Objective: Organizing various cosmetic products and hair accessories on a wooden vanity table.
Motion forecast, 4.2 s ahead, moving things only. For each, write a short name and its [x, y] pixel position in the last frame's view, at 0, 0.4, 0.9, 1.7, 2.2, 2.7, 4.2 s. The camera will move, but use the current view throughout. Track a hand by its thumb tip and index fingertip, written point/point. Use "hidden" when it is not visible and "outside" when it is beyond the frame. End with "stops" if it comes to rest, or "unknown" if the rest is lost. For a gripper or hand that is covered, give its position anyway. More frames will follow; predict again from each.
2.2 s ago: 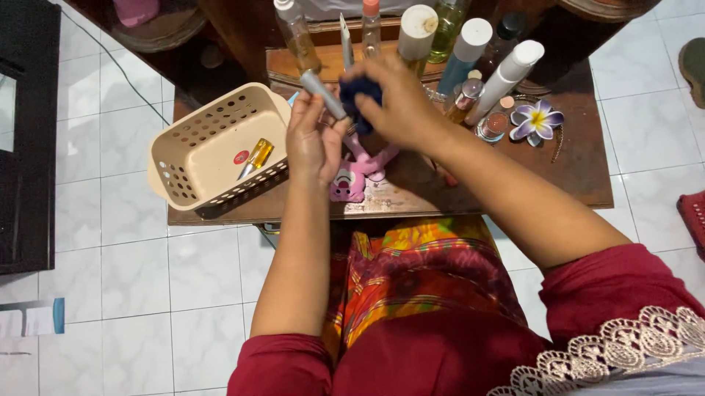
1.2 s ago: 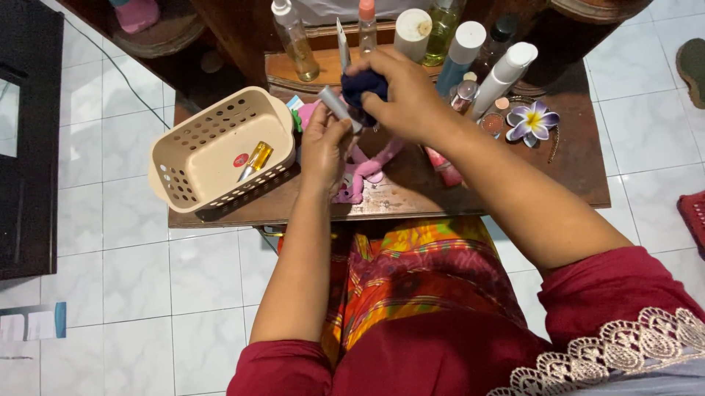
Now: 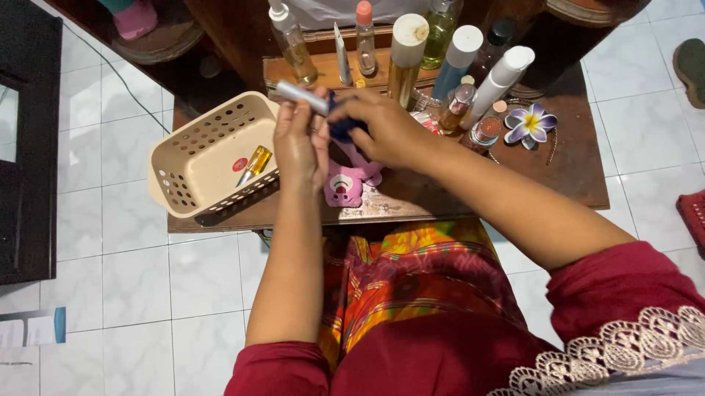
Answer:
dark blue cloth: [343, 121] [347, 116] [386, 92] [375, 90] [330, 111] [340, 111] [347, 102]
silver cosmetic tube: [303, 97] [326, 103] [376, 140] [374, 151] stops
small yellow perfume bottle with silver cap: [254, 165] [254, 165] [254, 165] [242, 143] [327, 116] [334, 114] [342, 115]
left hand: [307, 101]/[311, 88] [325, 112]/[326, 117] [373, 149]/[370, 135] [255, 147]/[245, 141] [327, 97]/[331, 78] [322, 95]/[335, 90] [319, 79]/[345, 82]
right hand: [355, 128]/[330, 115] [360, 132]/[333, 117] [394, 101]/[372, 80] [380, 97]/[363, 69] [339, 120]/[318, 95] [350, 120]/[328, 97] [342, 111]/[332, 87]

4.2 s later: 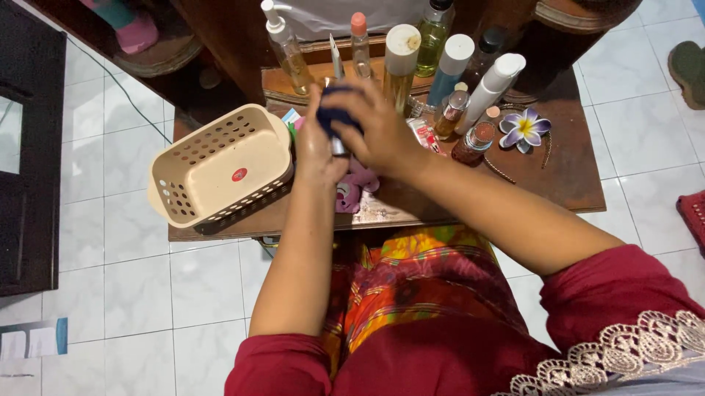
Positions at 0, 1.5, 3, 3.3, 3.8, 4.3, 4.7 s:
dark blue cloth: [340, 110] [355, 104] [354, 87] [345, 138] [347, 132] [348, 127] [344, 132]
small yellow perfume bottle with silver cap: [335, 123] [345, 138] [343, 137] [330, 121] stops
left hand: [314, 88]/[339, 90] [326, 97]/[343, 92] [324, 90]/[346, 89] [312, 90]/[331, 90] [308, 90]/[328, 90] [313, 87]/[325, 83] [313, 86]/[328, 90]
right hand: [335, 118]/[325, 96] [352, 108]/[344, 91] [349, 97]/[340, 77] [344, 142]/[331, 124] stops

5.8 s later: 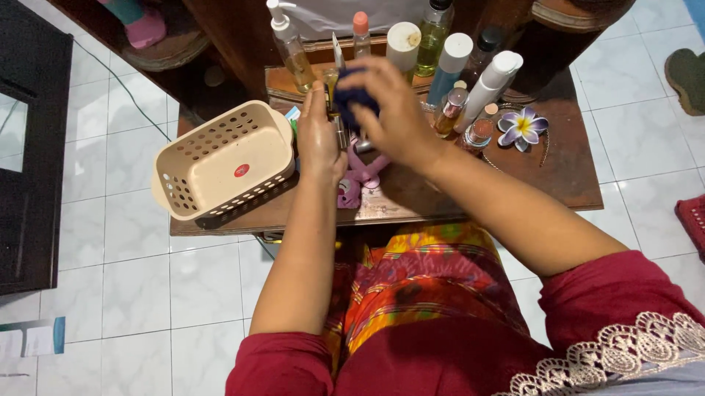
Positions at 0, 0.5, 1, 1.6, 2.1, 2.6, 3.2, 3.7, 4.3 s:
dark blue cloth: [354, 95] [358, 82] [358, 72] [359, 74] [359, 73] [358, 81] [360, 101] [362, 106] [352, 125]
small yellow perfume bottle with silver cap: [338, 116] [346, 117] [348, 115] [352, 117] [351, 117] [347, 117] [341, 114] [338, 106] [338, 96]
left hand: [317, 84]/[329, 73] [329, 85]/[345, 88] [327, 82]/[346, 89] [333, 82]/[354, 87] [332, 83]/[346, 83] [322, 80]/[345, 78] [318, 73]/[350, 77] [320, 65]/[340, 73] [322, 68]/[336, 71]
right hand: [355, 106]/[344, 86] [358, 95]/[347, 74] [357, 84]/[344, 64] [357, 87]/[346, 67] [359, 89]/[349, 67] [361, 98]/[347, 74] [360, 114]/[347, 94] [361, 119]/[347, 98] [358, 135]/[341, 115]

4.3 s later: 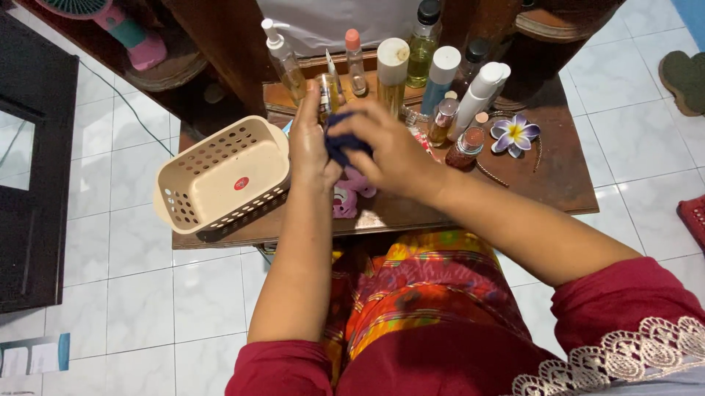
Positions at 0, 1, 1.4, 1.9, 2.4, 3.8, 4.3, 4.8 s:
dark blue cloth: [346, 137] [352, 125] [368, 89] [366, 86] [370, 87] [357, 110] [360, 106] [360, 116]
small yellow perfume bottle with silver cap: [333, 110] [337, 113] [347, 127] [352, 129] [354, 132] [344, 137] stops
left hand: [317, 84]/[330, 86] [320, 90]/[342, 94] [330, 94]/[347, 99] [338, 97]/[352, 105] [339, 96]/[351, 98] [325, 102]/[344, 105] [330, 91]/[353, 100] [323, 99]/[345, 98]
right hand: [353, 147]/[335, 128] [352, 135]/[338, 119] [365, 104]/[354, 82] [364, 98]/[353, 78] [367, 99]/[357, 79] [358, 123]/[346, 103] [360, 118]/[345, 99] [362, 127]/[348, 108]

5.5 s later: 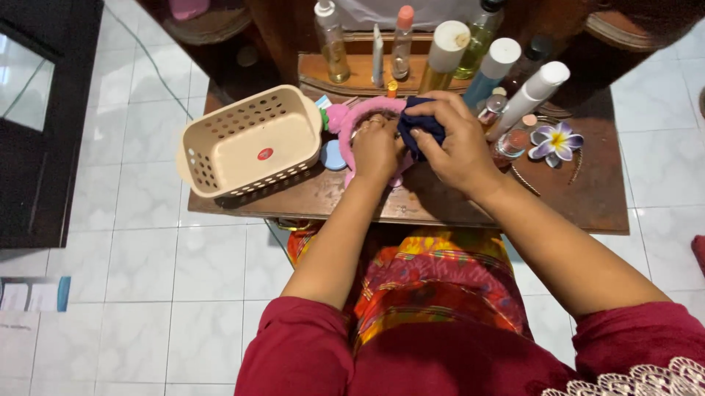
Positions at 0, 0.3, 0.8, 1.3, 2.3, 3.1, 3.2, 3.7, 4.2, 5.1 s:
dark blue cloth: [420, 125] [377, 117] [303, 102] [246, 112] [242, 142] [278, 140] [274, 143] [244, 155] [268, 145] [258, 157]
beige perforated plastic basket: [250, 142] [250, 142] [239, 149] [191, 131] [236, 137] [253, 137] [255, 139] [254, 139] [238, 135] [243, 135]
left hand: [410, 135]/[399, 129] [388, 150]/[378, 143] [262, 175]/[275, 173] [246, 155]/[236, 150] [284, 171]/[270, 163] [258, 176]/[276, 154] [258, 172]/[278, 152] [256, 168]/[270, 150] [274, 159]/[264, 154] [225, 185]/[182, 155]
right hand: [415, 130]/[407, 111] [368, 124]/[367, 96] [300, 123]/[300, 90] [261, 116]/[242, 88] [248, 152]/[223, 143] [286, 144]/[284, 139] [278, 140]/[279, 137] [251, 160]/[250, 151] [283, 142]/[269, 137] [275, 165]/[257, 169]

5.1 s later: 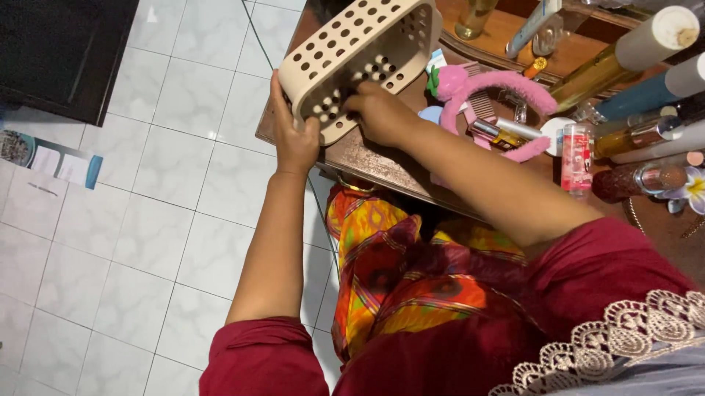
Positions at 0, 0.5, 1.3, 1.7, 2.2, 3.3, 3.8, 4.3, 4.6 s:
dark blue cloth: [349, 97] [305, 66] outside [382, 2] [419, 2] [432, 48] [463, 51] [458, 88] [448, 52]
beige perforated plastic basket: [358, 68] [367, 55] [376, 50] [382, 82] [406, 84] [407, 103] [450, 95] [430, 106] [436, 114]
left hand: [310, 119]/[276, 71] [318, 85]/[260, 30] [305, 112]/[297, 55] [338, 63]/outside [355, 94]/[346, 27] [380, 107]/[363, 61] [403, 107]/[399, 57] [413, 104]/[391, 61] [415, 109]/[396, 64]
right hand: [364, 112]/[344, 110] [329, 67]/[294, 52] outside [418, 24]/[373, 20] [456, 34]/[404, 36] [459, 86]/[415, 51] [475, 68]/[455, 22] [488, 114]/[446, 92] [470, 59]/[443, 24]

